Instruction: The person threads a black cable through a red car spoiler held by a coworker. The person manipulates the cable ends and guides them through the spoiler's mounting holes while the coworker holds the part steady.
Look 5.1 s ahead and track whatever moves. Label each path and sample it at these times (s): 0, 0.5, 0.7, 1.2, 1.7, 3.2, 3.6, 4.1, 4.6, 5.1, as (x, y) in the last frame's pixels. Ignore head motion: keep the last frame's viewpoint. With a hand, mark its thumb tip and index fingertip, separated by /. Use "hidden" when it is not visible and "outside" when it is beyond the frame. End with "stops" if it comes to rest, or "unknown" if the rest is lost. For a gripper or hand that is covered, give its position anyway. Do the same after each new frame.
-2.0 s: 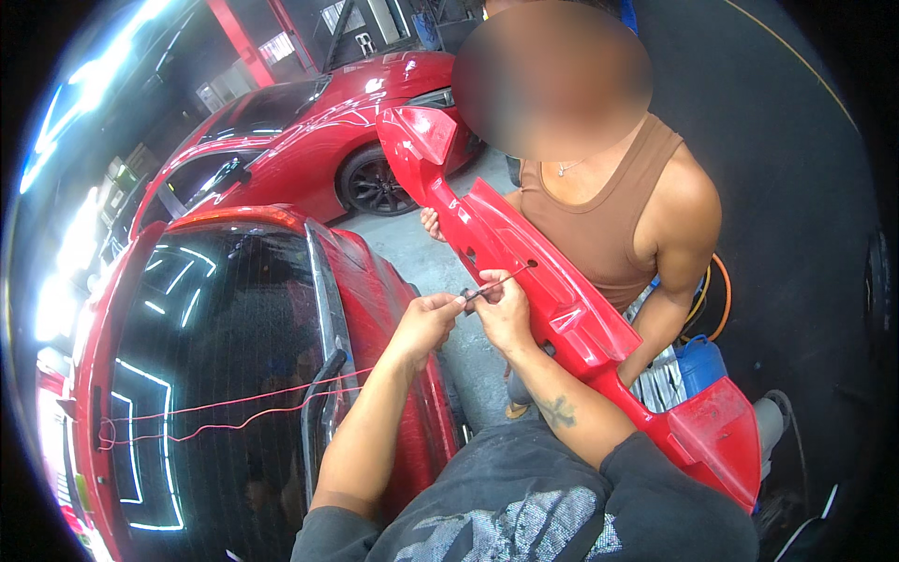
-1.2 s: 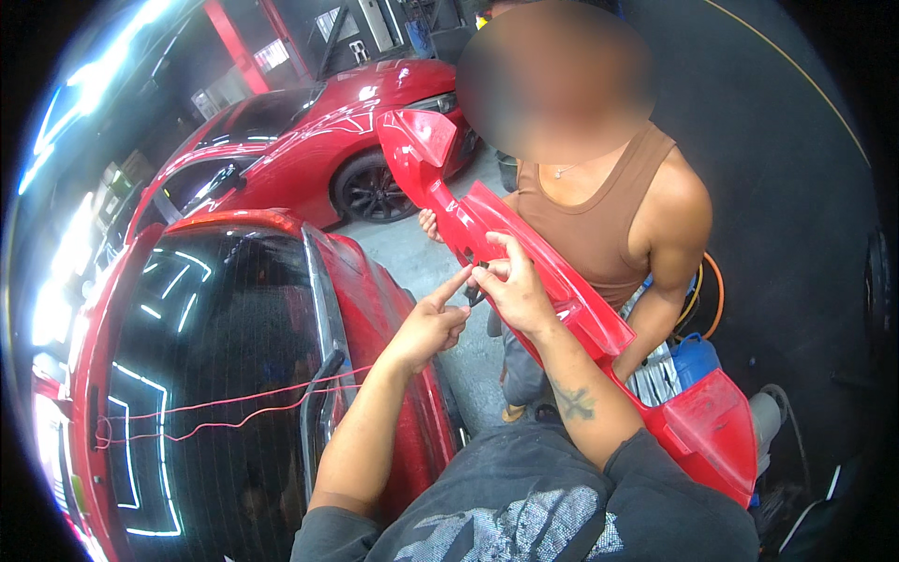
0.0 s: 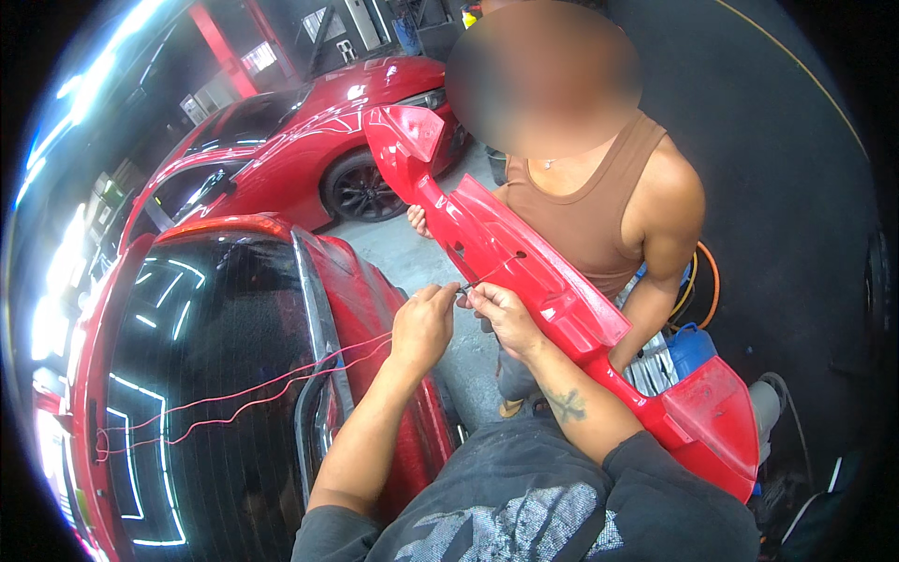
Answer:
black electrical tape strip: (465, 291) (464, 298) (457, 290) (463, 293) (472, 282) (475, 291) (469, 294) (484, 282) (473, 264) (429, 274)
left hand: (451, 300)/(453, 288) (455, 302)/(455, 309) (450, 299)/(458, 308) (458, 292)/(462, 293) (468, 291)/(470, 272) (476, 297)/(468, 298) (477, 292)/(466, 296) (476, 293)/(469, 290) (478, 279)/(459, 265) (441, 269)/(451, 267)
right hand: (471, 291)/(464, 304) (466, 297)/(466, 307) (460, 290)/(456, 295) (482, 290)/(490, 280) (482, 268)/(487, 248) (477, 280)/(477, 258) (480, 282)/(494, 257) (488, 278)/(495, 261) (483, 261)/(470, 219) (485, 267)/(477, 251)

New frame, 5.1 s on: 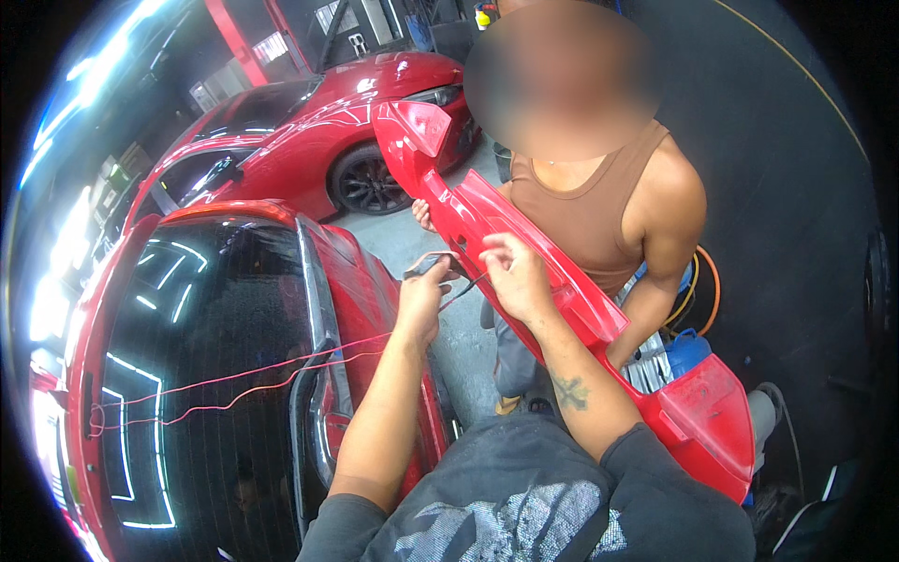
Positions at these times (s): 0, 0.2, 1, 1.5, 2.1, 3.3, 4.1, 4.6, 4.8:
left hand: (445, 259)/(454, 258) (433, 267)/(439, 263) (452, 280)/(438, 277) (448, 280)/(435, 275) (451, 279)/(436, 270) (460, 277)/(438, 266) (455, 279)/(432, 270) (460, 278)/(435, 268) (465, 278)/(444, 268)
right hand: (488, 259)/(481, 243) (473, 278)/(470, 271) (473, 289)/(468, 285) (476, 281)/(476, 274) (471, 283)/(474, 280) (471, 280)/(477, 279) (472, 268)/(474, 268) (471, 278)/(476, 277) (472, 279)/(478, 275)

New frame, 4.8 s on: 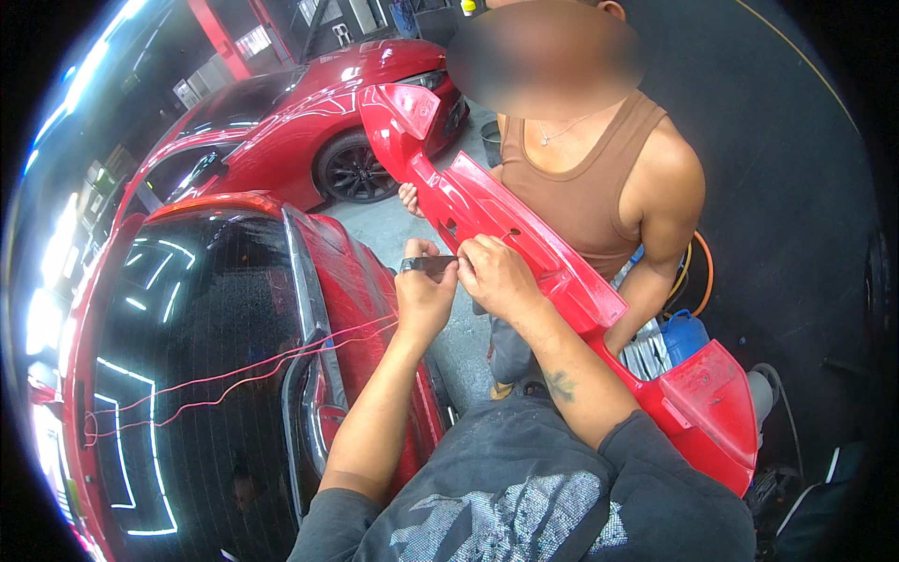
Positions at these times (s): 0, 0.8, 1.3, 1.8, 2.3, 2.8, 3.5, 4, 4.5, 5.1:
left hand: (455, 262)/(433, 253) (451, 263)/(425, 248) (452, 261)/(424, 248) (457, 265)/(436, 251) (450, 267)/(434, 253) (445, 260)/(424, 243) (456, 263)/(433, 245) (450, 260)/(425, 242) (450, 263)/(429, 249) (435, 253)/(421, 227)
right hand: (462, 264)/(468, 259) (463, 262)/(466, 261) (465, 264)/(470, 262) (464, 268)/(471, 266) (469, 257)/(474, 256) (463, 264)/(464, 262) (467, 268)/(475, 265) (463, 260)/(465, 260) (461, 265)/(466, 254) (474, 237)/(473, 233)

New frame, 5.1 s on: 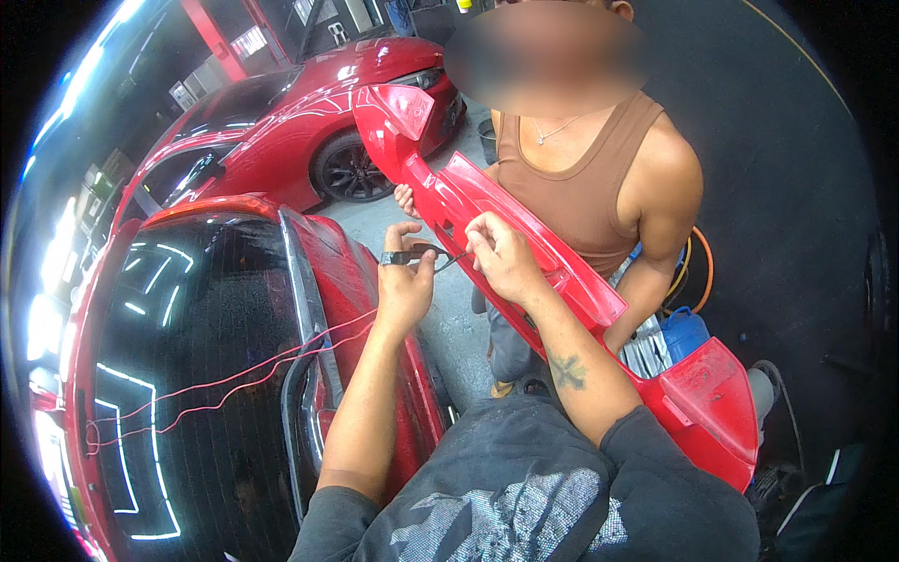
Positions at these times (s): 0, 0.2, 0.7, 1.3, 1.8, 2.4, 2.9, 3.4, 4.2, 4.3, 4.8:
black electrical tape strip: (413, 254) (417, 251) (438, 278) (460, 276) (459, 283) (455, 265) (451, 260) (465, 258) (460, 276) (459, 274) (458, 256)
pair of thin red wires: (309, 341) (307, 339) (311, 338) (298, 342) (303, 334) (310, 328) (308, 344) (309, 340) (301, 336) (302, 338) (300, 319)
left hand: (432, 256)/(418, 230) (436, 251)/(424, 212) (458, 271)/(465, 230) (450, 308)/(469, 282) (460, 274)/(458, 259) (445, 262)/(429, 209) (450, 249)/(426, 212) (459, 277)/(456, 230) (456, 272)/(450, 221) (455, 271)/(453, 221) (444, 250)/(441, 206)
right hand: (472, 239)/(471, 235) (467, 259)/(462, 248) (467, 262)/(465, 259) (467, 263)/(468, 265) (468, 265)/(469, 265) (465, 263)/(470, 269) (463, 264)/(463, 263) (467, 257)/(470, 263) (463, 255)/(463, 255) (463, 257)/(464, 257) (466, 252)/(468, 261)

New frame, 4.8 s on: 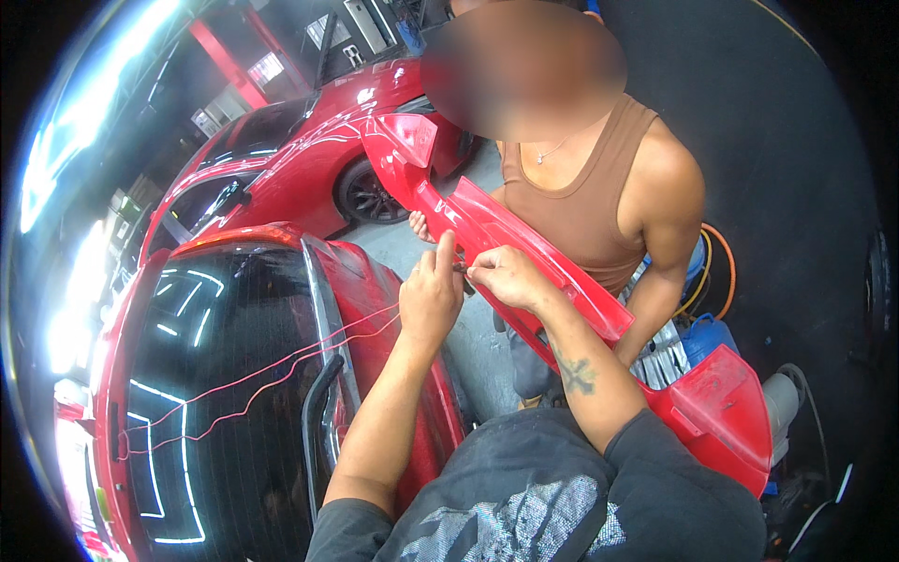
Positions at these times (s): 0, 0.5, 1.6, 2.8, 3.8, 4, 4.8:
pair of thin red wires: (319, 341) (318, 369) (323, 353) (317, 367) (318, 375) (318, 374) (322, 363)
left hand: (451, 273)/(445, 232) (454, 281)/(426, 238) (467, 338)/(476, 303) (451, 294)/(420, 241) (448, 299)/(421, 244) (445, 299)/(422, 245) (441, 286)/(433, 249)
right hand: (473, 274)/(476, 283) (467, 280)/(467, 279) (463, 273)/(466, 275) (457, 279)/(463, 285) (458, 266)/(455, 271) (473, 251)/(466, 258) (470, 285)/(461, 300)

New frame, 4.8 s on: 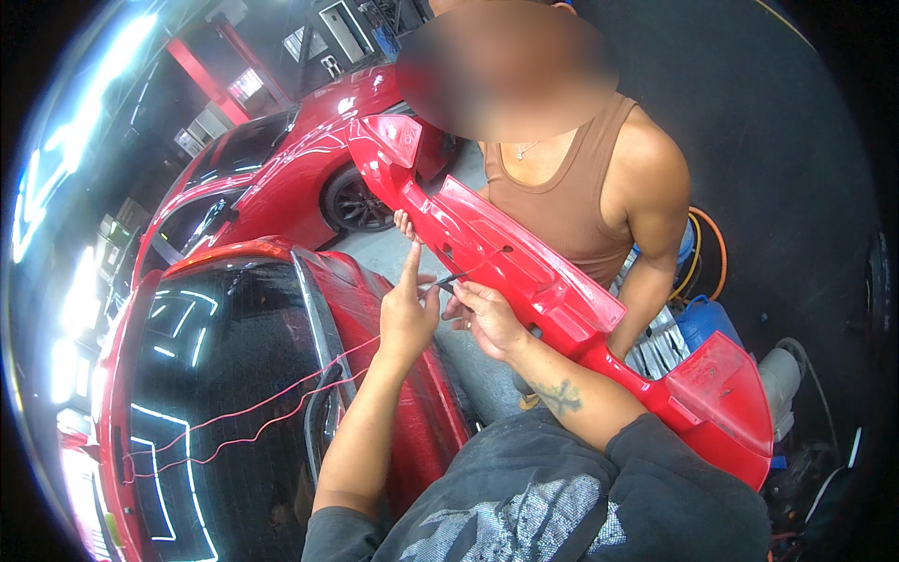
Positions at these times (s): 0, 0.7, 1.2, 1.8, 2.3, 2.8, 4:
pair of thin red wires: (319, 372) (314, 394) (308, 403) (319, 385) (324, 381) (321, 387) (315, 410)
left hand: (430, 287)/(420, 251) (440, 307)/(442, 309) (439, 291)/(447, 300) (442, 291)/(445, 283) (436, 289)/(442, 276) (445, 299)/(442, 294) (446, 291)/(449, 291)
right hand: (460, 284)/(452, 299) (452, 293)/(450, 299) (449, 273)/(448, 273) (461, 262)/(454, 283) (475, 277)/(469, 296) (464, 289)/(459, 299) (469, 295)/(477, 288)

